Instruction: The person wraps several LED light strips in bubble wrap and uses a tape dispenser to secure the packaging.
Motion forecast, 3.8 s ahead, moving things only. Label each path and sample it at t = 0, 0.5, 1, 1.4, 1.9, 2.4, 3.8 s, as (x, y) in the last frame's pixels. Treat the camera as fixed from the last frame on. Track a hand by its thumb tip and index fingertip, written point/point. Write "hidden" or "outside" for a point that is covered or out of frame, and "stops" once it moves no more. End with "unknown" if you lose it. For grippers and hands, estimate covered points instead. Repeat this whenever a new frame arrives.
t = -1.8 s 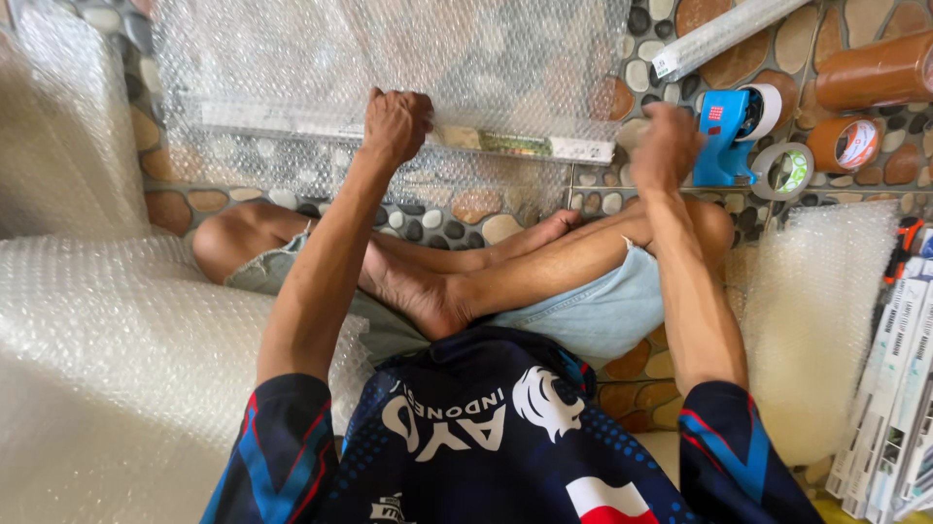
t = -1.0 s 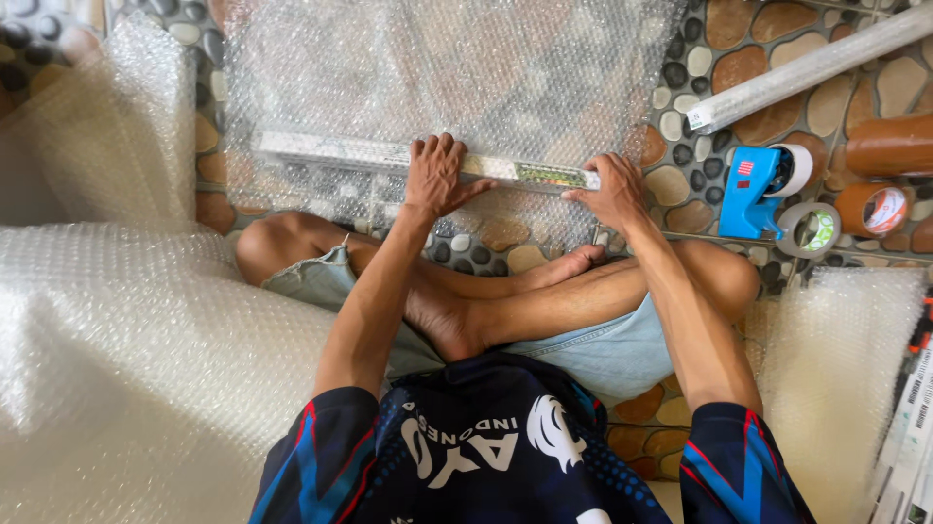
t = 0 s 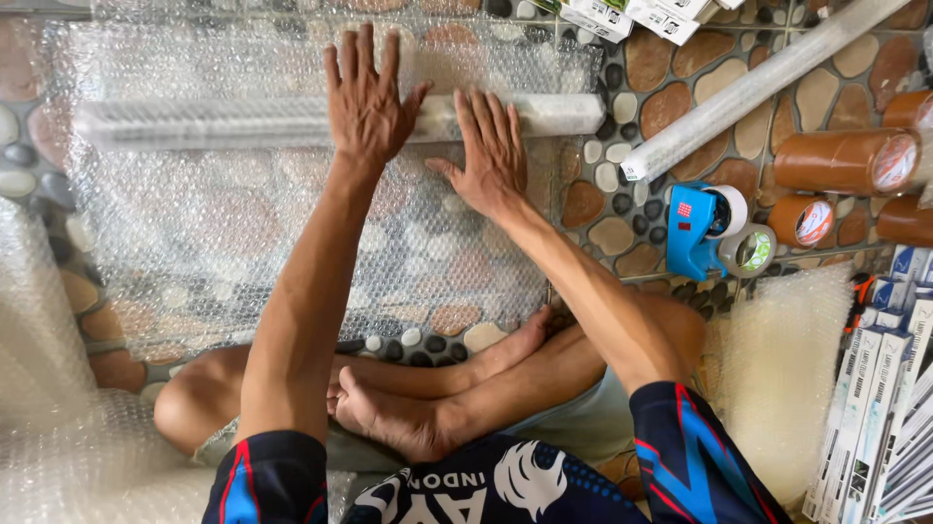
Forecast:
long white LED light box: (347, 119) (328, 143) (504, 269) (482, 294) (499, 291) (470, 258) (471, 224)
clear bubble wrap sheet: (347, 114) (328, 143) (504, 269) (482, 294) (499, 291) (470, 258) (471, 224)
left hand: (436, 86)/(395, 30) (384, 185)/(409, 157) (545, 359)/(549, 315) (538, 366)/(534, 328) (556, 376)/(552, 331) (527, 343)/(522, 299) (549, 307)/(553, 258)
right hand: (419, 165)/(459, 94) (453, 209)/(477, 195) (733, 251)/(750, 248) (731, 272)/(725, 268) (657, 273)/(659, 274) (747, 270)/(759, 263) (560, 355)/(549, 348)

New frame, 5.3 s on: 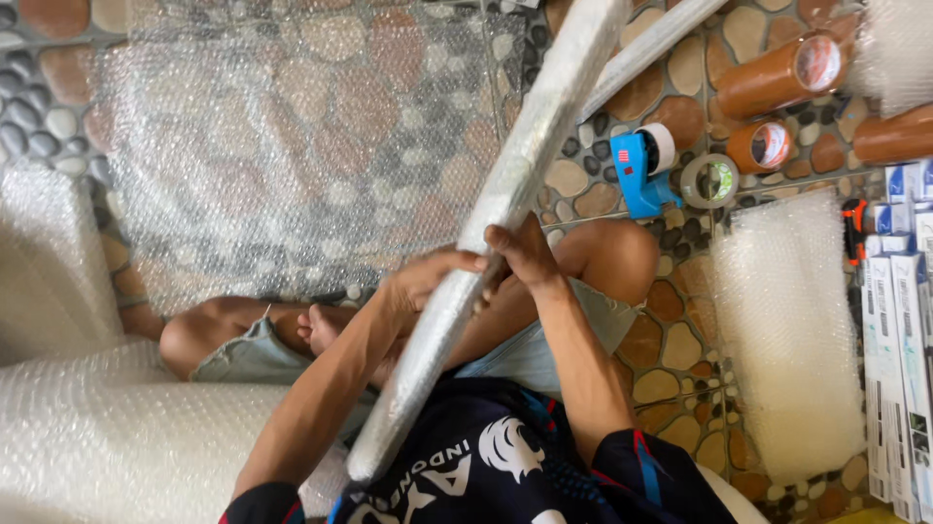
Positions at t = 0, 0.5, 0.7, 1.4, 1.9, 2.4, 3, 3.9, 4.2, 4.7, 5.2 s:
long white LED light box: (493, 226) (607, 131) (639, 117) (709, 38) stops
clear bubble wrap sheet: (493, 226) (607, 131) (639, 117) (709, 38) stops
long white LED light box: hidden hidden hidden hidden (358, 34) (314, 224) (318, 225) (319, 224) (329, 221) stops
left hand: (493, 274)/(501, 276) (524, 276)/(501, 235) (523, 264)/(508, 216) (424, 252)/(387, 190) (390, 204)/(371, 157) (336, 233)/(337, 215) (333, 241)/(338, 220) (350, 243)/(340, 208) (356, 231)/(345, 218) (347, 207)/(344, 205) (347, 206)/(332, 202)
right hand: (474, 230)/(483, 236) (542, 180)/(592, 189) (608, 95)/(671, 99) outside (504, 109)/(532, 76) (456, 229)/(452, 181) (439, 272)/(424, 263) (426, 265)/(424, 259) (427, 211)/(424, 204) (442, 228)/(429, 203) (446, 228)/(436, 200)

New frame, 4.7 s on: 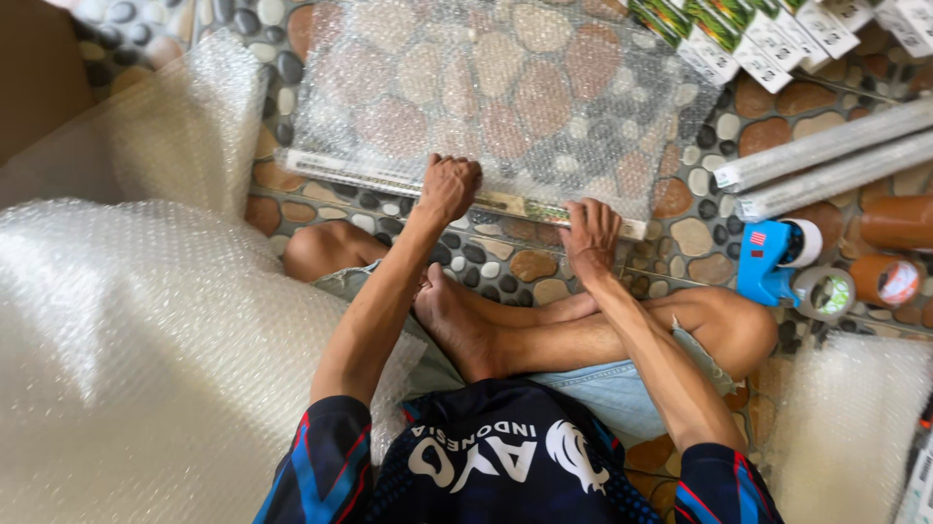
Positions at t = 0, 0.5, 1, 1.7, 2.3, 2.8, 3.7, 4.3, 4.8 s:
long white LED light box: (464, 195) (469, 194) (465, 191) (473, 109) (471, 71) (495, 221) (564, 293) (590, 295) (558, 229)
clear bubble wrap sheet: (488, 116) (480, 122) (489, 111) (479, 90) (469, 80) (491, 221) (554, 287) (577, 287) (538, 220)
left hand: (488, 186)/(485, 183) (487, 185)/(477, 176) (510, 210)/(477, 188) (530, 123)/(507, 79) (489, 103)/(513, 72) (511, 251)/(513, 224) (574, 328)/(563, 276) (580, 337)/(581, 285) (586, 261)/(563, 229)
right hand: (563, 239)/(568, 212) (565, 240)/(573, 211) (557, 240)/(588, 218) (556, 90)/(569, 87) (524, 126)/(544, 109) (713, 235)/(734, 194) (784, 315)/(774, 317) (675, 248)/(678, 264) (798, 300)/(810, 301)

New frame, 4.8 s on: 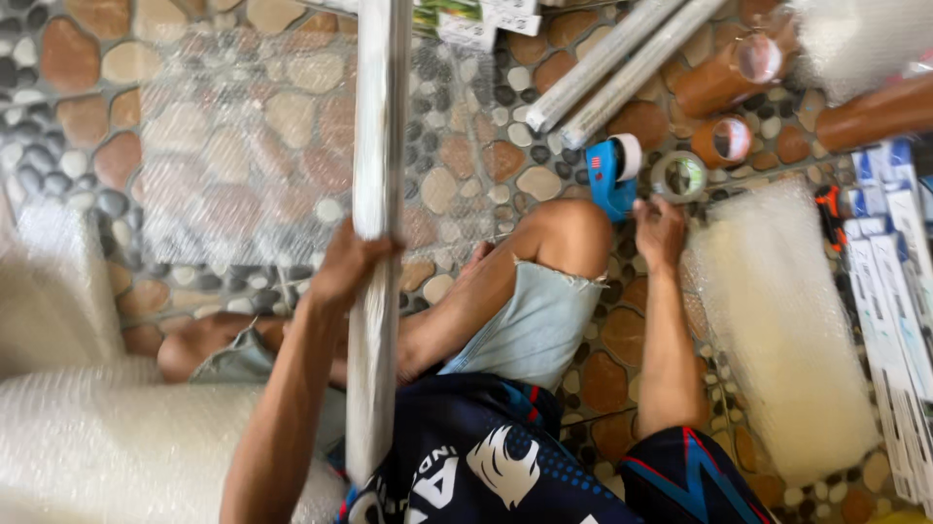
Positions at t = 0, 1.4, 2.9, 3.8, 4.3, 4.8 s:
long white LED light box: (376, 233) (365, 188) (447, 225) (665, 47) (652, 64) (652, 64)
clear bubble wrap sheet: (376, 233) (365, 188) (447, 225) (665, 47) (652, 64) (652, 64)
long white LED light box: outside outside outside outside outside (294, 50)
left hand: (408, 250)/(390, 231) (395, 190)/(388, 162) (487, 274)/(441, 183) (416, 245)/(387, 199) (393, 279)/(359, 228) (400, 269)/(365, 234)
right hand: (636, 198)/(652, 194) (423, 349)/(434, 312) (439, 225)/(450, 209) (585, 74)/(652, 41) (417, 49)/(432, 17) (439, 100)/(444, 64)

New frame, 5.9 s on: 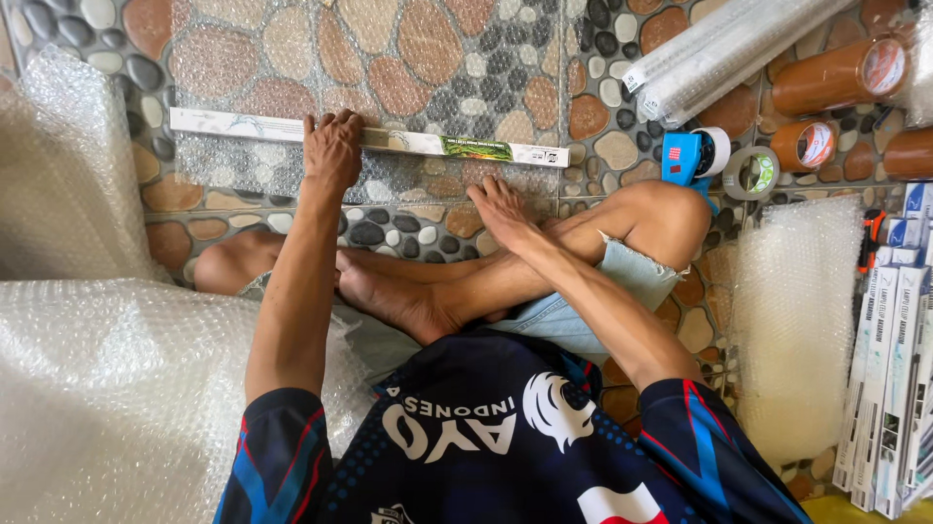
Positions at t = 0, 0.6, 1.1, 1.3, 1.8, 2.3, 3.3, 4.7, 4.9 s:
long white LED light box: (370, 138) (372, 134) (367, 136) (371, 133) (376, 153) (375, 148) outside (508, 256) (507, 267)
clear bubble wrap sheet: (372, 87) (372, 87) (372, 67) (377, 66) (379, 78) (371, 90) (353, 22) (481, 246) (480, 254)
left hand: (345, 152)/(364, 136) (361, 158)/(370, 125) (394, 139)/(396, 138) (393, 137)/(392, 129) (430, 177)/(396, 154) (423, 150)/(382, 134) (375, 4)/outside (526, 271)/(511, 222) (518, 276)/(515, 234)
right hand: (479, 212)/(471, 206) (482, 209)/(472, 205) (507, 152)/(504, 135) (475, 175)/(474, 147) (476, 181)/(490, 149) (439, 170)/(450, 134) (395, 30)/outside (693, 230)/(698, 235) (711, 219)/(716, 222)

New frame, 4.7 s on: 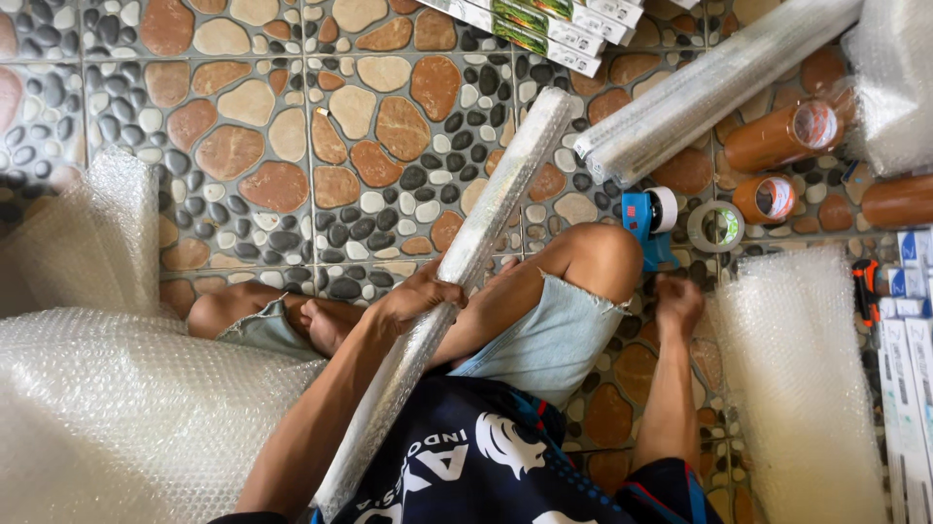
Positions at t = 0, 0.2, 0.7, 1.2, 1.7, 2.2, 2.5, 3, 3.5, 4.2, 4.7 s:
long white LED light box: (445, 291) (441, 298) (461, 315) (467, 314) (420, 204) (418, 181) (446, 179) (436, 210) (456, 239) (473, 227) (604, 152)
clear bubble wrap sheet: (445, 291) (441, 298) (461, 315) (467, 314) (420, 204) (418, 181) (446, 179) (436, 210) (456, 239) (473, 227) (604, 152)
left hand: (474, 309)/(468, 267) (465, 313)/(468, 276) (481, 358)/(482, 334) (479, 356)/(488, 321) (450, 195)/(442, 190) (453, 165)/(448, 167) (480, 160)/(469, 173) (468, 228)/(455, 177) (502, 252)/(486, 225) (519, 228)/(500, 219) (533, 185)/(524, 171)
right hand: (658, 274)/(665, 278) (669, 261)/(677, 264) (517, 224)/(541, 238) (536, 235)/(563, 222) (660, 252)/(666, 242) (674, 276)/(681, 280) (462, 318)/(485, 318) (688, 247)/(703, 236) (657, 280)/(668, 285) (452, 286)/(479, 262) (531, 265)/(555, 251)

